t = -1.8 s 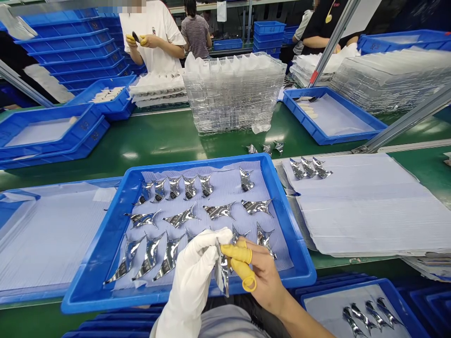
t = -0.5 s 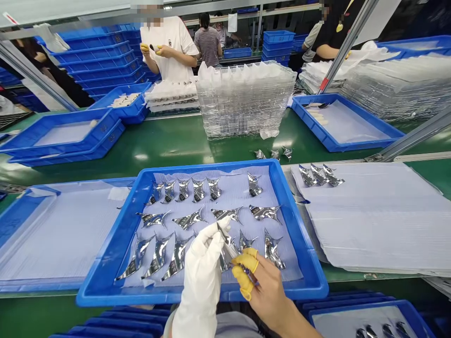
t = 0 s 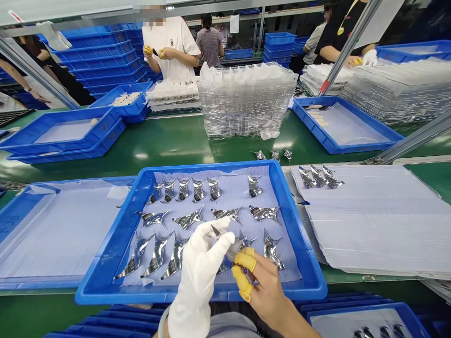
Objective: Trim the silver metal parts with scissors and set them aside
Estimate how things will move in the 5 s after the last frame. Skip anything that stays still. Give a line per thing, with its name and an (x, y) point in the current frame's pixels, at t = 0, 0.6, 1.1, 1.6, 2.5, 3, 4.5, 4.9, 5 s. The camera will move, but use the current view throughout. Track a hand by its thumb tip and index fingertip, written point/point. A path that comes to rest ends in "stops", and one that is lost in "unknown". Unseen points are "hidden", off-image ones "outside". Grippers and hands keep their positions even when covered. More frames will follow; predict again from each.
silver curved metal part: (228, 246) (233, 248) (235, 261) (236, 260) (235, 254) (232, 253) (236, 271) (241, 273) (241, 269)
left hand: (228, 230)/(223, 221) (235, 237)/(221, 213) (228, 224)/(226, 222) (232, 228)/(225, 218) (215, 229)/(224, 218) (211, 238)/(218, 225) unknown
right hand: (237, 264)/(228, 266) (243, 259)/(247, 271) (248, 254)/(248, 263) (251, 259)/(247, 265) (246, 268)/(246, 278) (253, 273)/(241, 275) (236, 251)/(245, 262) (251, 278)/(255, 283) (250, 277)/(255, 289)

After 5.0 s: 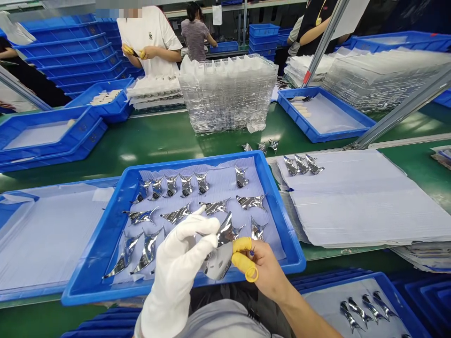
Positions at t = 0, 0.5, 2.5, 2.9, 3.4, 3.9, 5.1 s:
silver curved metal part: (221, 249) (226, 242) (325, 163) stops
silver curved metal part: (241, 177) (241, 177) (242, 173) (230, 174) (224, 174) (201, 223) (209, 236)
left hand: (212, 234)/(210, 226) (207, 237)/(214, 228) (198, 205)/(209, 207) (193, 207)/(198, 201) (187, 211)/(193, 206) (205, 227)/(205, 211) (192, 235)/(196, 223)
right hand: (229, 255)/(236, 266) (234, 250)/(226, 260) (245, 172)/(247, 171) (239, 168)/(234, 166) (219, 173)/(218, 171) (218, 228)/(212, 222) (224, 250)/(221, 264)

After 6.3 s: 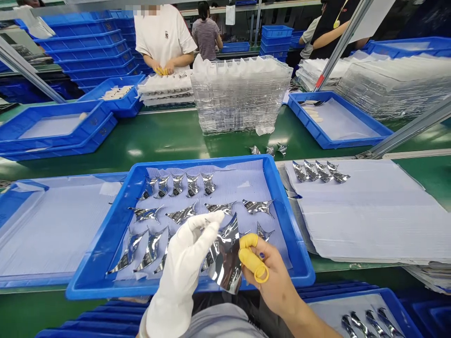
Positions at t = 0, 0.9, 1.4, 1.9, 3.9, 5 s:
silver curved metal part: (228, 255) (222, 257) (222, 258) (224, 259) (221, 179) (216, 181)
silver curved metal part: (146, 214) (146, 214) (146, 214) (146, 214) (146, 214) (201, 252)
right hand: (238, 248)/(243, 261) (236, 248)/(236, 255) (224, 238)/(236, 252) (229, 250)/(234, 261) (217, 182)/(220, 181) (205, 261)/(217, 267)

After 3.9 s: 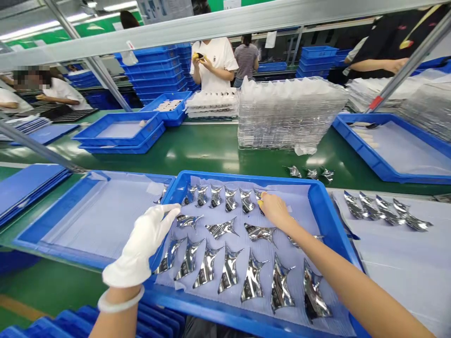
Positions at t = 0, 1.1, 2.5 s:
silver curved metal part: (260, 200) (270, 207) (270, 207)
silver curved metal part: (187, 222) (257, 291) (299, 305)
left hand: (176, 211)/(177, 209) (262, 261)/(263, 253) (270, 301)/(279, 292)
right hand: (257, 203)/(259, 201) (270, 306)/(282, 318) (298, 313)/(278, 309)

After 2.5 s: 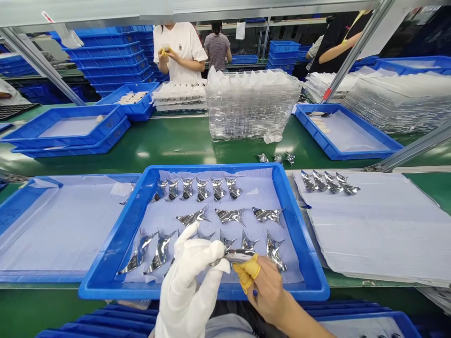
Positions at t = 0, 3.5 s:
silver curved metal part: (237, 256) (362, 185)
silver curved metal part: (192, 218) (231, 248)
right hand: (249, 268)/(230, 268) (237, 255)/(247, 268)

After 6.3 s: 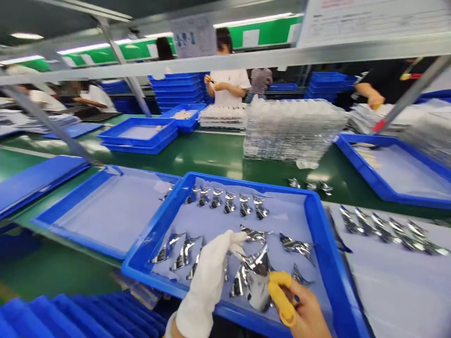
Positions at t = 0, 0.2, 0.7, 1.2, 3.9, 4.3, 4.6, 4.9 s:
silver curved metal part: (256, 274) (267, 267) (264, 272) (277, 288) outside stops
silver curved metal part: (255, 235) (255, 235) (255, 235) (255, 235) (258, 239) (263, 250) (261, 271) (258, 268)
left hand: (230, 236)/(246, 240) (237, 247)/(244, 241) (248, 262)/(244, 245) (253, 276)/(259, 265) (262, 241)/(260, 237) (265, 248)/(260, 253) (259, 267)/(257, 268) (264, 274)/(252, 243)
right hand: (266, 291)/(268, 297) (275, 276)/(271, 292) (282, 309)/(266, 291) (281, 306)/(263, 300) (372, 279)/(357, 275) (303, 278)/(290, 272) (277, 291)/(276, 310) (275, 297)/(269, 311)

